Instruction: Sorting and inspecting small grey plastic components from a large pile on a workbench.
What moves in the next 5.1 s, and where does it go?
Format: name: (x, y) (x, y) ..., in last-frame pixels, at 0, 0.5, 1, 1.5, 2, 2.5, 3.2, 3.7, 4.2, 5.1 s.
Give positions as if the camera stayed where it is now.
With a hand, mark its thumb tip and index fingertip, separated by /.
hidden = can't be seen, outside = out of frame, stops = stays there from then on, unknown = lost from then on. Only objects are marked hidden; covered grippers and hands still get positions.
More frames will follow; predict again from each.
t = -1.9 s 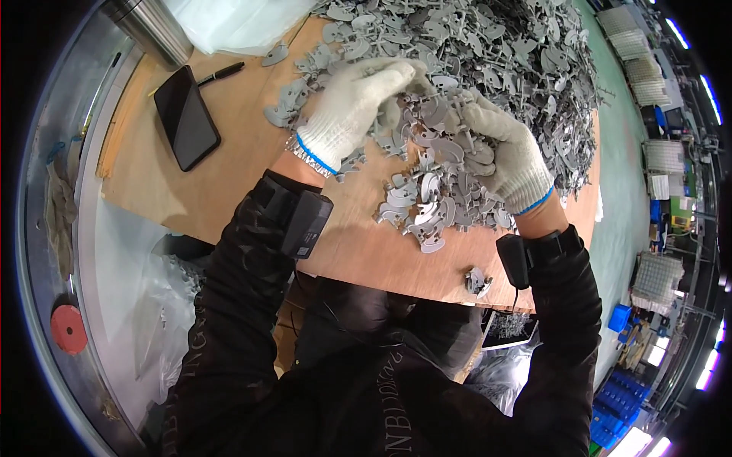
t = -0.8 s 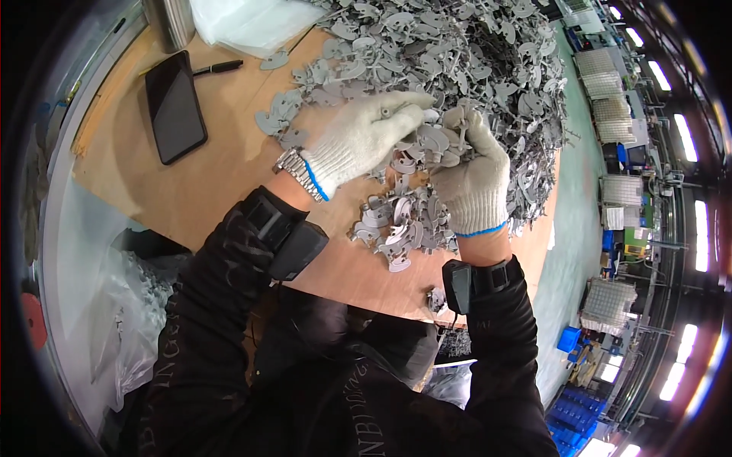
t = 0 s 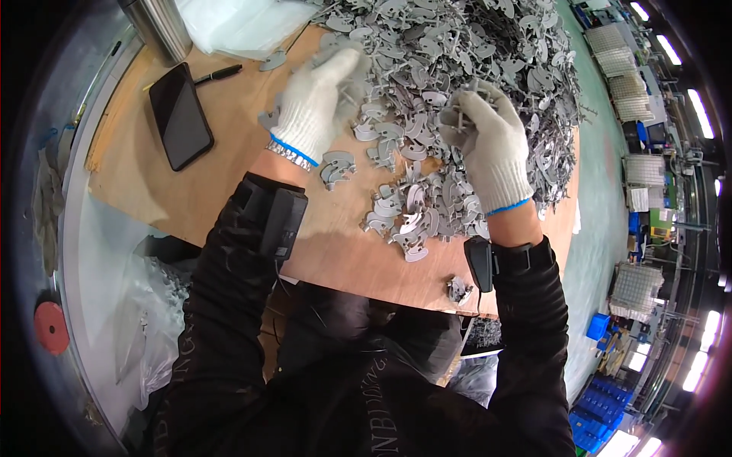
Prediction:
bunch of grey plastic sprues: hidden (365, 89) (374, 114) (374, 112) (376, 109) (371, 106) (350, 83) (340, 85) (348, 90) (365, 110)
left hand: (349, 45)/(365, 54) (329, 49)/(376, 66) (362, 54)/(397, 78) (382, 79)/(402, 84) (375, 58)/(405, 80) (363, 53)/(399, 71) (327, 39)/(363, 54) (315, 43)/(354, 46) (330, 44)/(369, 51) (362, 55)/(396, 71)
right hand: (464, 88)/(465, 83) (388, 32)/(375, 50) (397, 62)/(388, 49) (415, 78)/(409, 63) (434, 61)/(434, 49) (408, 54)/(405, 42) (404, 89)/(413, 85) (402, 169)/(401, 147) (453, 154)/(448, 148) (433, 82)/(417, 93)

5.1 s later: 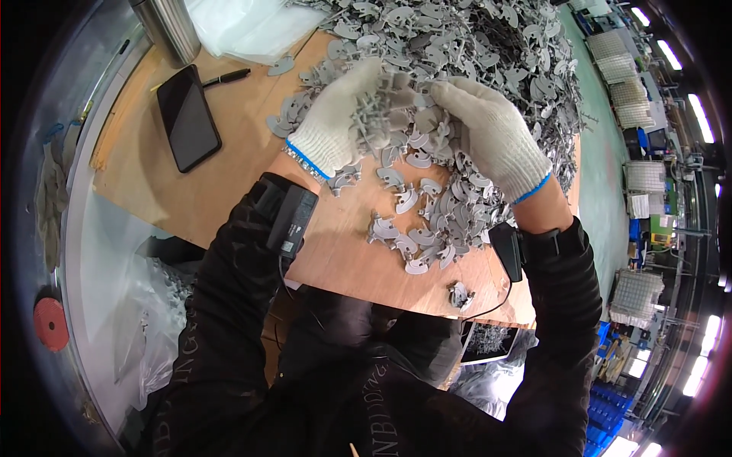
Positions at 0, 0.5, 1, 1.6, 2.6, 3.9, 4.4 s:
bunch of grey plastic sprues: (373, 117) (369, 102) (354, 94) (342, 86) (345, 86) (343, 86) (333, 81)
left hand: (371, 62)/(404, 79) (354, 54)/(389, 73) (345, 49)/(376, 64) (322, 45)/(348, 49) (325, 47)/(353, 51) (325, 44)/(353, 52) (306, 44)/(333, 45)
right hand: (440, 90)/(425, 101) (453, 94)/(458, 106) (443, 40)/(433, 52) (401, 122)/(407, 87) (465, 126)/(450, 124) (419, 69)/(414, 55) (389, 88)/(372, 66)

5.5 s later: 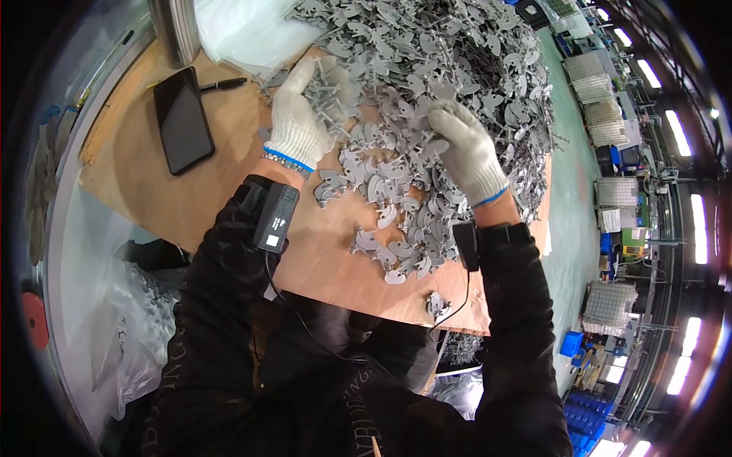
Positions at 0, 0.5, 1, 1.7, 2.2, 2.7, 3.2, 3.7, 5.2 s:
bunch of grey plastic sprues: (325, 98) (327, 99) (328, 100) (357, 125) (362, 142) (367, 144) (365, 143) (370, 143) (365, 135)
grey plastic sprue with parts attached: (435, 120) (456, 174) (448, 153) (453, 149) (447, 141) (422, 122) (429, 121) (412, 118) (429, 121)
left hand: (305, 61)/(329, 63) (311, 63)/(333, 65) (312, 63)/(333, 65) (363, 81)/(382, 95) (384, 99)/(402, 113) (389, 111)/(405, 118) (388, 106)/(402, 112) (398, 111)/(401, 111) (394, 103)/(390, 100)
right hand: (435, 116)/(421, 111) (454, 151)/(441, 138) (457, 147)/(448, 136) (448, 153)/(447, 136) (449, 144)/(446, 122) (411, 134)/(410, 123) (443, 122)/(447, 109) (420, 121)/(415, 103) (442, 111)/(430, 99)

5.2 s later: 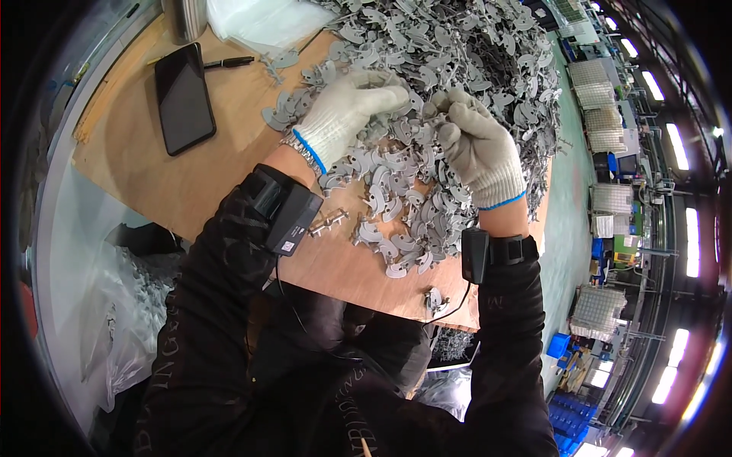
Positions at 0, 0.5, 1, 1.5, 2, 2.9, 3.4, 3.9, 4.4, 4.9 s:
bunch of grey plastic sprues: (375, 123) (374, 124) (373, 107) (372, 95) (341, 60) (373, 108) (389, 134) (402, 131) (404, 144) (410, 153)
grey plastic sprue with parts attached: (441, 114) (434, 86) (446, 80) hidden hidden hidden hidden hidden hidden hidden
small grey plastic sprue: (272, 69) (272, 69) (272, 69) (272, 69) (272, 69) (268, 62) (396, 98) hidden hidden hidden
left hand: (408, 93)/(403, 90) (404, 96)/(407, 95) (383, 71)/(389, 92) (362, 58)/(386, 75) (320, 22)/(358, 30) (387, 122)/(405, 131) (385, 82)/(406, 98) (396, 86)/(419, 107) (400, 95)/(426, 120) (413, 109)/(435, 135)
right hand: (455, 105)/(444, 92) (436, 78)/(435, 68) (452, 75)/(450, 63) (423, 50)/(415, 39) (347, 210)/(328, 194) (266, 73)/(295, 60) (388, 108)/(400, 108) (403, 52)/(401, 45) (402, 67)/(388, 56) (379, 84)/(371, 65)

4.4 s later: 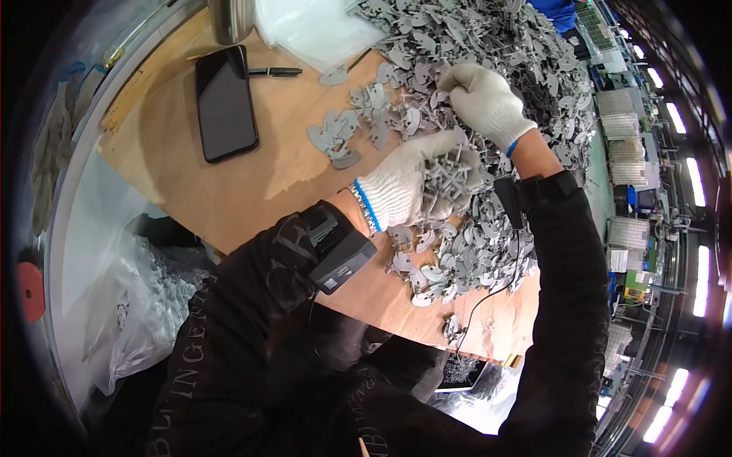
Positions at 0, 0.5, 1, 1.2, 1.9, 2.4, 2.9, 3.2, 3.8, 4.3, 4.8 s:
bunch of grey plastic sprues: (447, 178) (452, 188) (451, 191) (436, 183) (430, 166) (432, 166) (430, 155) (425, 143) (526, 338) (510, 389) hidden
small handful of grey plastic sprues: hidden hidden (484, 87) (513, 127) (517, 227) (521, 244) (526, 253) (525, 280) (509, 374) (494, 403) hidden
left hand: (448, 129)/(470, 157) (460, 146)/(477, 173) (459, 146)/(480, 176) (446, 128)/(470, 157) (436, 124)/(466, 154) (441, 121)/(464, 152) (433, 111)/(468, 144) (432, 104)/(467, 137) (544, 313)/(547, 340) (533, 365)/(524, 384) (508, 370)/(515, 362)
right hand: (450, 97)/(436, 83) (425, 110)/(417, 89) (471, 93)/(474, 84) (508, 125)/(506, 125) (521, 208)/(513, 223) (535, 216)/(516, 223) (550, 231)/(523, 225) (554, 267)/(529, 256) (533, 373)/(522, 360) (509, 412)/(507, 394) (515, 395)/(499, 384)

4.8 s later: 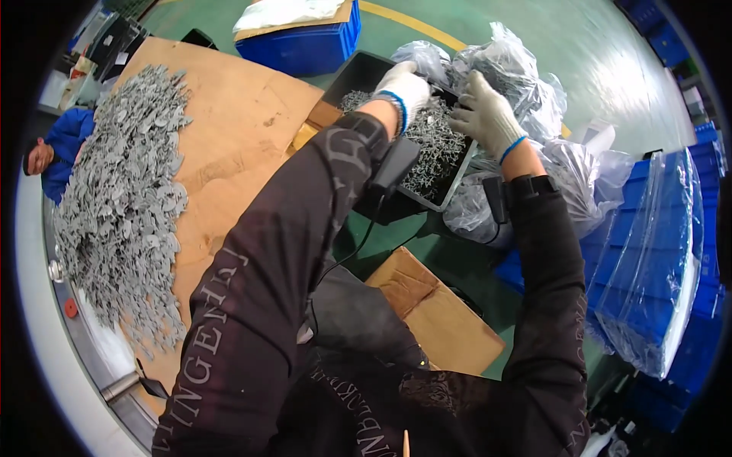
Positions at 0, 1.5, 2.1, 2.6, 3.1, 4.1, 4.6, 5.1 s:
left hand: (421, 84)/(419, 65) (181, 266)/(166, 250) (154, 295)/(140, 292) (179, 280)/(159, 261) (165, 276)/(147, 265) (165, 272)/(161, 258) (154, 283)/(145, 275) (155, 296)/(151, 288)
right hand: (478, 72)/(462, 92) (222, 281)/(200, 264) (197, 184)/(191, 153) (196, 219)/(181, 191) (198, 226)/(185, 208) (187, 171)/(188, 146) stops

